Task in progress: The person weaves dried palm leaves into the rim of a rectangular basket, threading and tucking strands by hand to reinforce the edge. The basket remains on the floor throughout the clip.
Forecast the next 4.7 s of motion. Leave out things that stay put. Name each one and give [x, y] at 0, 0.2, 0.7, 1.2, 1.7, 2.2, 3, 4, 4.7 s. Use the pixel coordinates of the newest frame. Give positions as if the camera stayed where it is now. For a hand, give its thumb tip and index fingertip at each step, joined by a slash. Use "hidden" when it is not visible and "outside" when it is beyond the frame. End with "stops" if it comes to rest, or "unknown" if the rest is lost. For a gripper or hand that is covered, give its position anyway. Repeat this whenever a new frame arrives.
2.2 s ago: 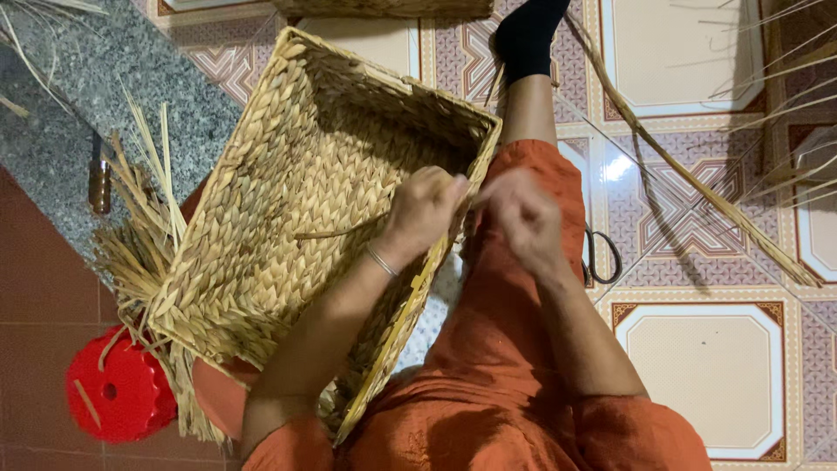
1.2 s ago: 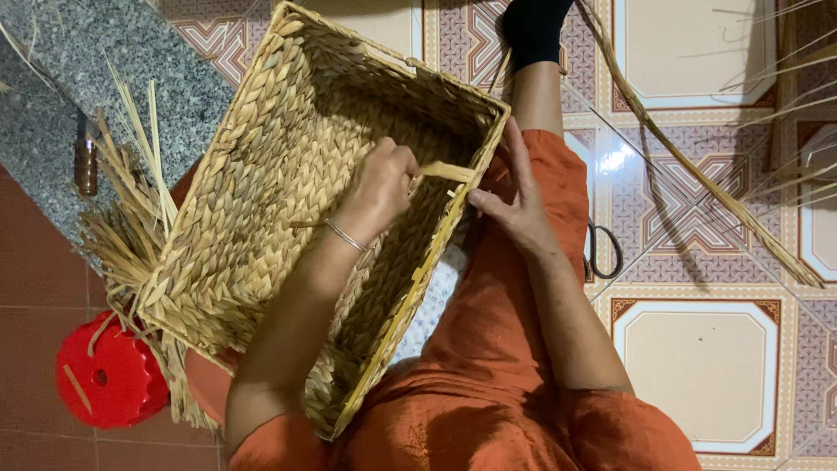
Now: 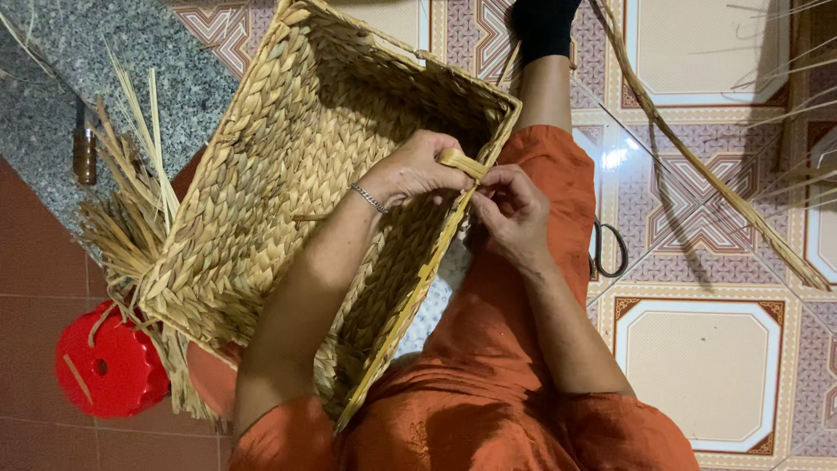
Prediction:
short dried palm strip: [459, 161] [459, 161] [466, 170] [478, 220] [478, 203] [475, 204] [471, 188] [444, 170] [450, 166]
left hand: [466, 184]/[458, 176] [467, 185]/[465, 177] [469, 181]/[466, 173] [467, 194]/[469, 177] [455, 202]/[463, 179] [467, 191]/[464, 182] [462, 199]/[465, 192] [415, 165]/[424, 148] [438, 175]/[439, 159]
right hand: [475, 198]/[482, 185] [471, 199]/[479, 184] [485, 206]/[491, 207] [503, 265]/[503, 227] [486, 214]/[489, 229] [474, 217]/[481, 229] [479, 194]/[493, 216] [467, 169]/[467, 160] [466, 191]/[471, 146]

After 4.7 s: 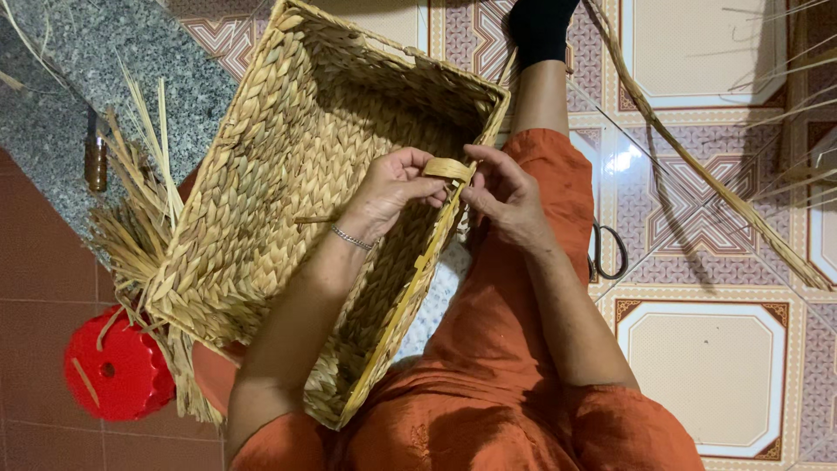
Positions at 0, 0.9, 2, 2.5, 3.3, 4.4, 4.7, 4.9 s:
short dried palm strip: [447, 169] [455, 170] [468, 221] [469, 212] [467, 217] [437, 185] [447, 194] [450, 189]
left hand: [436, 178]/[436, 162] [449, 189]/[451, 173] [464, 205]/[456, 186] [452, 205]/[448, 207] [453, 199]/[452, 203] [423, 188]/[420, 154] [428, 187]/[436, 180] [429, 184]/[431, 180]
right hand: [463, 193]/[468, 149] [464, 204]/[472, 191] [473, 209]/[467, 215] [471, 219]/[484, 234] [472, 236]/[472, 252] [463, 191]/[464, 178] [467, 203]/[464, 166] [465, 204]/[471, 161]

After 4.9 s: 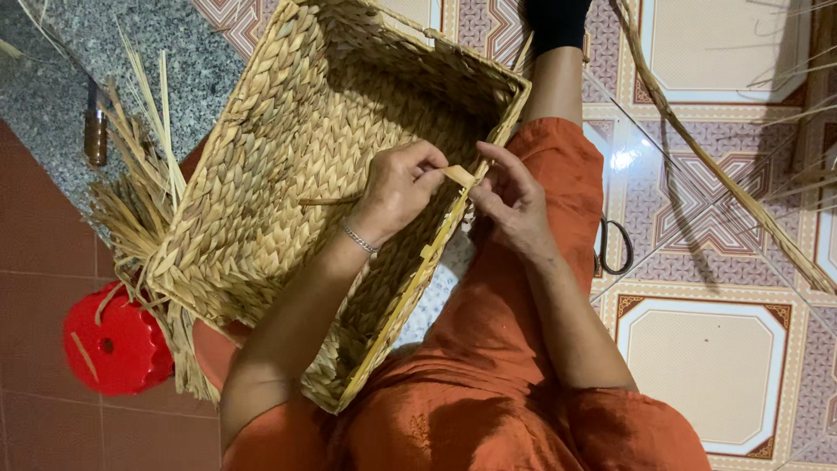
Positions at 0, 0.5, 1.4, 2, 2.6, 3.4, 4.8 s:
short dried palm strip: [458, 175] [460, 176] [462, 177] [470, 178] [485, 204] [477, 206] [458, 189]
left hand: [437, 170]/[439, 166] [451, 180]/[456, 161] [462, 179]/[465, 165] [462, 185]/[463, 171] [466, 195]/[463, 196] [465, 206]/[470, 177] [447, 189]/[455, 181]
right hand: [474, 192]/[482, 148] [474, 189]/[497, 167] [475, 193]/[481, 184] [477, 194]/[479, 197] [510, 219]/[495, 205] [482, 218]/[489, 228] [464, 205]/[477, 152]

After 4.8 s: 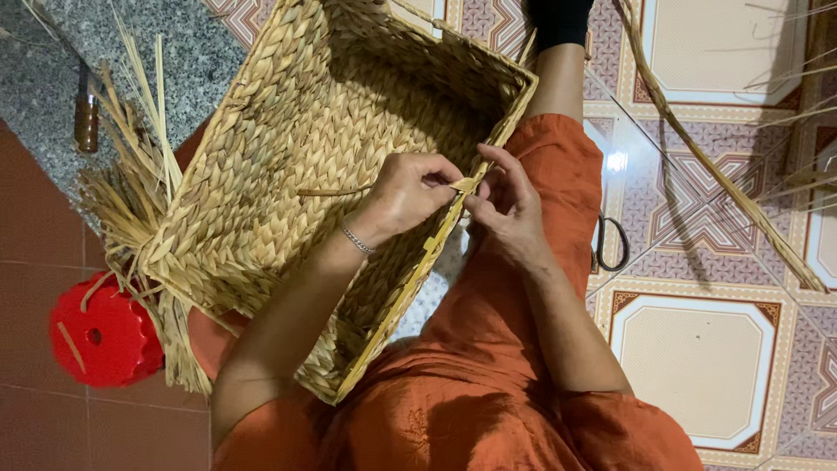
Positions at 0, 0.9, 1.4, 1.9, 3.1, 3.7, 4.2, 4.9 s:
rectangular woven basket: [336, 186] [336, 187] [338, 186] [339, 186] [343, 184] [356, 194] [362, 200] [332, 195]
long dried palm strip: [697, 153] [697, 153] [697, 153] [697, 153] [697, 153] [700, 153] [625, 133] [423, 155]
left hand: [451, 185]/[458, 177] [455, 195]/[457, 181] [458, 195]/[454, 195] [461, 195]/[462, 194] [455, 203]/[451, 208] [465, 204]/[461, 205] [503, 202]/[493, 164] [352, 116]/[366, 105]
right hand: [467, 202]/[482, 149] [468, 204]/[490, 150] [472, 204]/[482, 194] [472, 205]/[483, 205] [500, 215]/[508, 210] [698, 148]/[701, 145] [643, 197]/[635, 193] [519, 200]/[520, 209]

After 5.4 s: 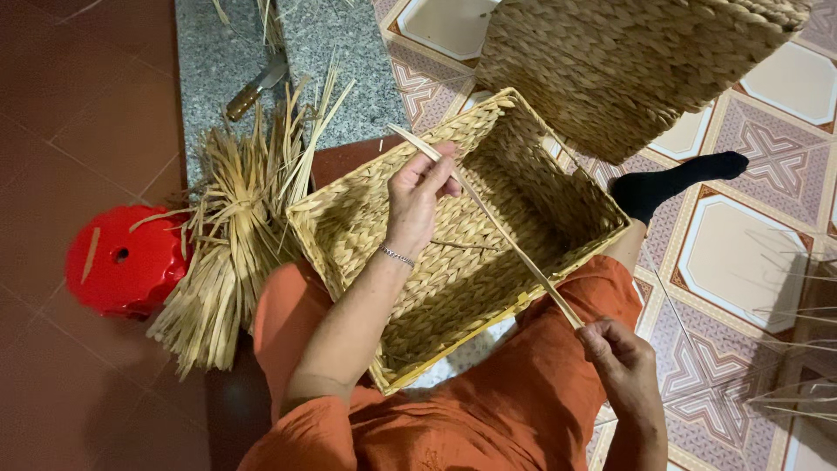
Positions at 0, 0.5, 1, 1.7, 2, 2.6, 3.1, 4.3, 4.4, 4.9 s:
long dried palm strip: [523, 256] [516, 269] [548, 234] [513, 258] [495, 253] [556, 302] [618, 369] [653, 391] stops
left hand: [447, 160]/[455, 148] [419, 152]/[437, 151] [523, 242]/[533, 230] [493, 211]/[501, 218] [449, 168]/[457, 180] [468, 196]/[479, 194] [545, 305]/[556, 299] [532, 279]/[533, 273] [532, 275]/[534, 270] [540, 290]/[540, 278]
right hand: [584, 334]/[583, 343] [586, 354]/[583, 355] [582, 315]/[577, 320] [549, 330]/[548, 337] [562, 361]/[562, 367] [647, 408]/[650, 405] [605, 372]/[616, 353] [551, 291]/[546, 292] stops

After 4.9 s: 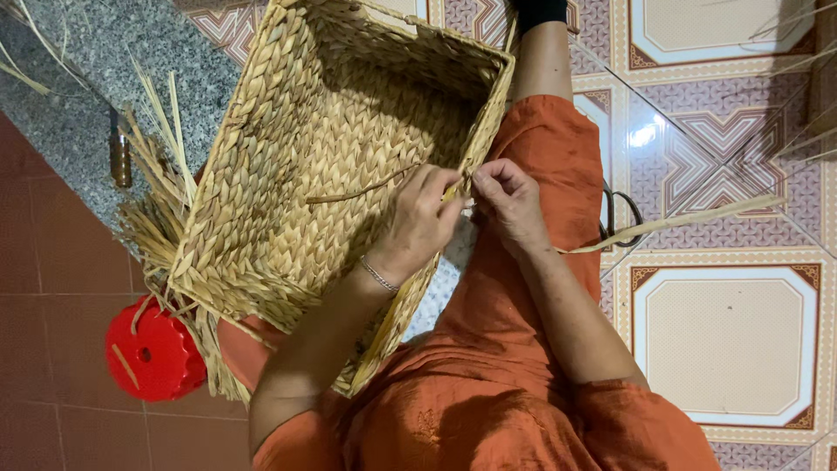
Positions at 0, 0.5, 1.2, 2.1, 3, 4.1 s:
rectangular woven basket: [343, 186] [345, 187] [341, 187] [336, 190] [331, 193] [328, 195]
long dried palm strip: [621, 235] [623, 235] [618, 237] [614, 239] [610, 245] [600, 259]
left hand: [461, 191]/[456, 178] [449, 181]/[442, 168] [452, 186]/[452, 180] [446, 187]/[450, 173] [442, 178]/[447, 167] [449, 187]/[444, 177]
right hand: [482, 175]/[480, 179] [477, 180]/[476, 185] [469, 184]/[472, 188] [468, 179]/[470, 181] [467, 179]/[466, 181] [496, 209]/[505, 206]

